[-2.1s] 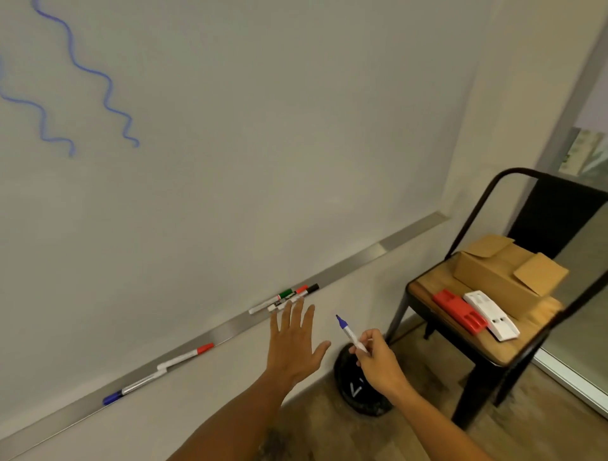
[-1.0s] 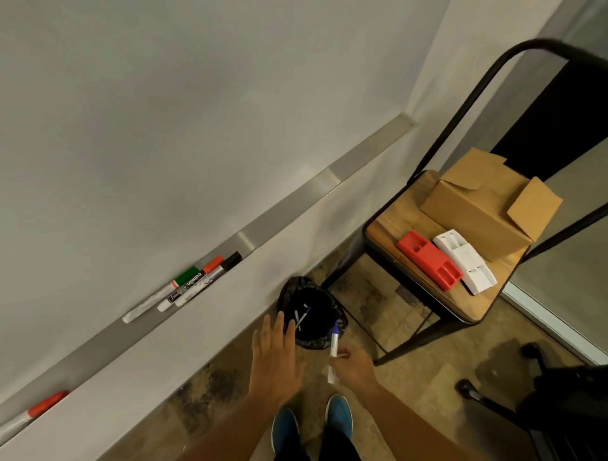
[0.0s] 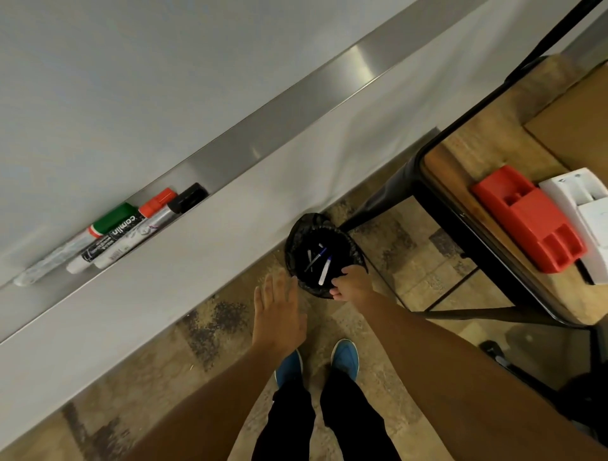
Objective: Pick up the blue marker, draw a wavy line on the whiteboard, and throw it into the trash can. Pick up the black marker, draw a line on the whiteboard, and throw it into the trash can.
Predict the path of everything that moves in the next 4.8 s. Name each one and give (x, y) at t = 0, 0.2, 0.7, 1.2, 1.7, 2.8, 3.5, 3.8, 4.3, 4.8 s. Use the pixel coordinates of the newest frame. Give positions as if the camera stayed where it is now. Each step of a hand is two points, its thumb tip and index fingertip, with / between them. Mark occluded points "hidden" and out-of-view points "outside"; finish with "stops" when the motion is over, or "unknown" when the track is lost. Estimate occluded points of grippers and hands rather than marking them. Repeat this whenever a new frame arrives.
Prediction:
blue marker: (325, 271) (314, 263) (314, 263) (314, 263) (314, 263) (314, 263) (314, 263) (314, 263) hidden hidden
black marker: (152, 225) (152, 225) (152, 225) (152, 225) (152, 225) (75, 229) outside outside hidden hidden
black marker cap: (189, 198) (189, 198) (189, 198) (189, 198) hidden hidden outside outside outside hidden
left hand: (298, 309)/(292, 274) (297, 310)/(286, 271) (264, 329)/(247, 293) (176, 344)/(148, 309) (90, 309)/(71, 278) (61, 276)/outside outside outside unknown
right hand: (336, 284)/(342, 274) (328, 286)/(330, 278) (297, 294)/(293, 285) (216, 319)/(206, 290) (156, 261)/(128, 227) (72, 239)/(78, 222) outside outside unknown

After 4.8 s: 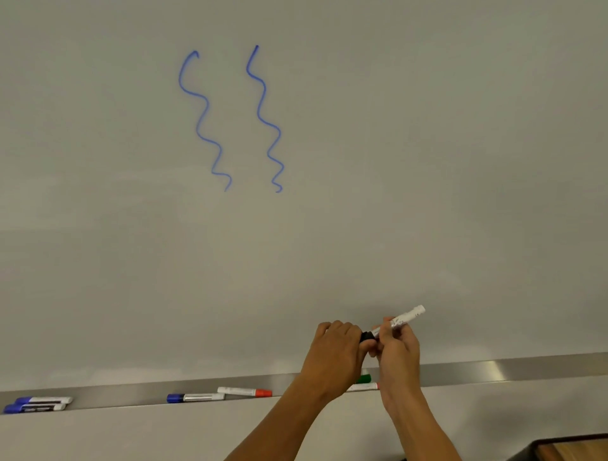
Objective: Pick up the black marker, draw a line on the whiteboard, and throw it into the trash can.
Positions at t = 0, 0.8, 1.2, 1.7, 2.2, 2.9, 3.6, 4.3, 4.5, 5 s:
black marker: (393, 322) (429, 318) (466, 325) (470, 276) (447, 242) (467, 156) (443, 88) (430, 126) (417, 158) (428, 196)
black marker cap: (367, 336) (399, 329) (382, 355) (324, 324) (318, 232) (322, 137) (352, 135) stops
left hand: (369, 334)/(362, 346) (405, 332)/(385, 341) (386, 358)/(372, 367) (341, 319)/(326, 328) (330, 222)/(310, 238) (342, 104)/(326, 109) (376, 116)/(350, 51) (375, 114)/(352, 50) stops
right hand: (385, 321)/(378, 318) (426, 313)/(409, 314) (467, 312)/(450, 308) (468, 266)/(454, 266) (441, 231)/(429, 234) (436, 126)/(438, 141) (426, 71)/(433, 59) (416, 114)/(417, 105) (404, 147)/(405, 137) (414, 185)/(415, 177)

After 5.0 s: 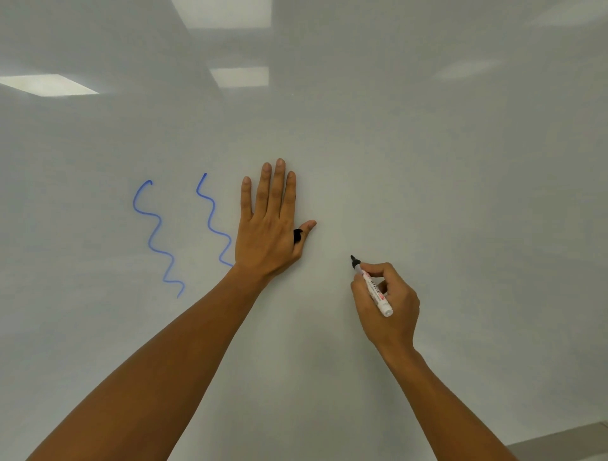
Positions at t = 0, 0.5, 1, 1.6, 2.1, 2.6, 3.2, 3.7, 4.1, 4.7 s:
black marker: (372, 287) (370, 314) (392, 360) (384, 436) (375, 452) outside outside outside outside outside
black marker cap: (297, 235) (301, 235) (313, 338) (327, 422) (334, 442) outside outside outside hidden hidden
left hand: (312, 216)/(287, 172) (315, 217)/(285, 177) (331, 321)/(296, 346) (350, 420)/(321, 424) (341, 438)/(324, 441) (362, 458)/outside outside outside outside outside
right hand: (358, 277)/(358, 270) (350, 303)/(349, 302) (370, 350)/(367, 354) (359, 428)/(360, 432) (347, 443)/(350, 450) (379, 444)/outside outside outside outside outside

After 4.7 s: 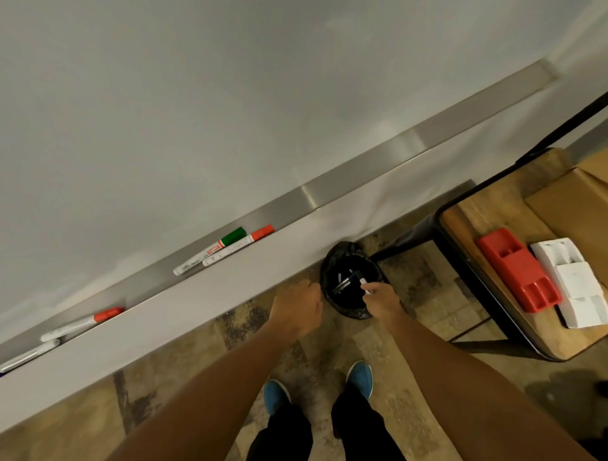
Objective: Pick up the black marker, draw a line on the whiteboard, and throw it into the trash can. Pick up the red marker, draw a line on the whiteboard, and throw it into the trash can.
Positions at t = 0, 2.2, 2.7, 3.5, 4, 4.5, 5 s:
red marker: (238, 245) hidden hidden (147, 181) outside hidden hidden
red marker cap: (262, 233) hidden hidden (141, 224) outside hidden hidden
left hand: (319, 298)/(315, 302) (189, 213)/(188, 204) unknown
right hand: (369, 299)/(363, 289) (253, 229)/(247, 211) unknown

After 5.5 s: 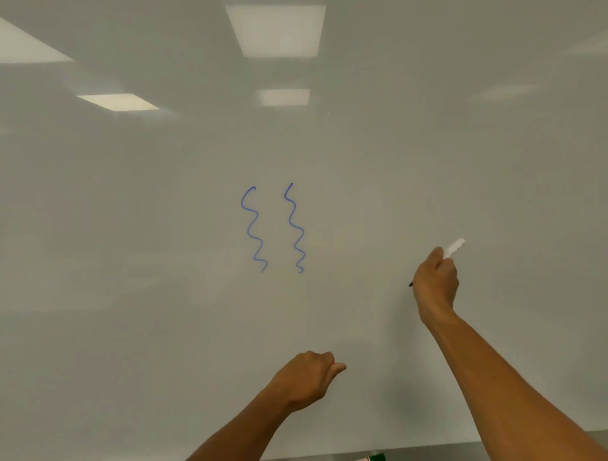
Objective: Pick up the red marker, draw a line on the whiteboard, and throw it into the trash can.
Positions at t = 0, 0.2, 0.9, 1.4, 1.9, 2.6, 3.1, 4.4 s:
red marker: (439, 261) (411, 253) (413, 221) (409, 206) (408, 225) (414, 273) (417, 289) (420, 395)
red marker cap: hidden (339, 324) (351, 208) (357, 218) (358, 217) (357, 218) (357, 220) (387, 386)
left hand: (345, 359)/(327, 371) (351, 323)/(333, 330) (364, 199)/(350, 172) (367, 211)/(359, 178) (369, 210)/(360, 177) (368, 211)/(360, 178) (368, 214)/(360, 182) (385, 381)/(379, 382)
right hand: (440, 249)/(422, 264) (407, 238)/(401, 262) (403, 216)/(402, 210) (402, 203)/(403, 187) (399, 225)/(399, 210) (405, 274)/(402, 261) (409, 284)/(406, 278) (421, 388)/(409, 386)

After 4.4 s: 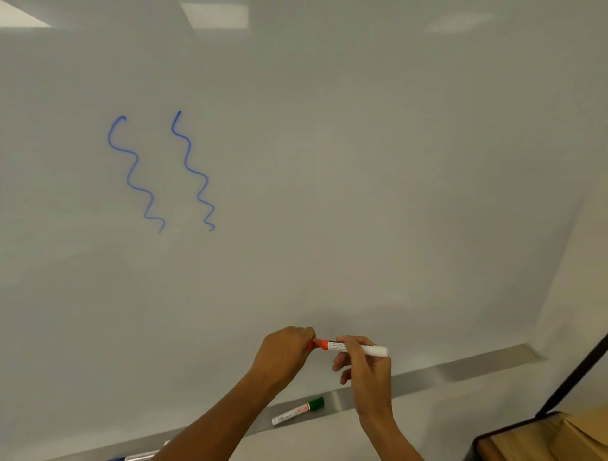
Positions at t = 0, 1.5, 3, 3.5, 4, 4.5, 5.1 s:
red marker: (350, 348) (394, 380) outside outside outside outside outside
red marker cap: (316, 343) (375, 371) outside outside outside outside hidden
left hand: (315, 338)/(311, 338) (368, 343)/(393, 358) outside outside outside outside outside
right hand: (349, 342)/(337, 342) (404, 365)/(396, 370) outside outside outside outside outside

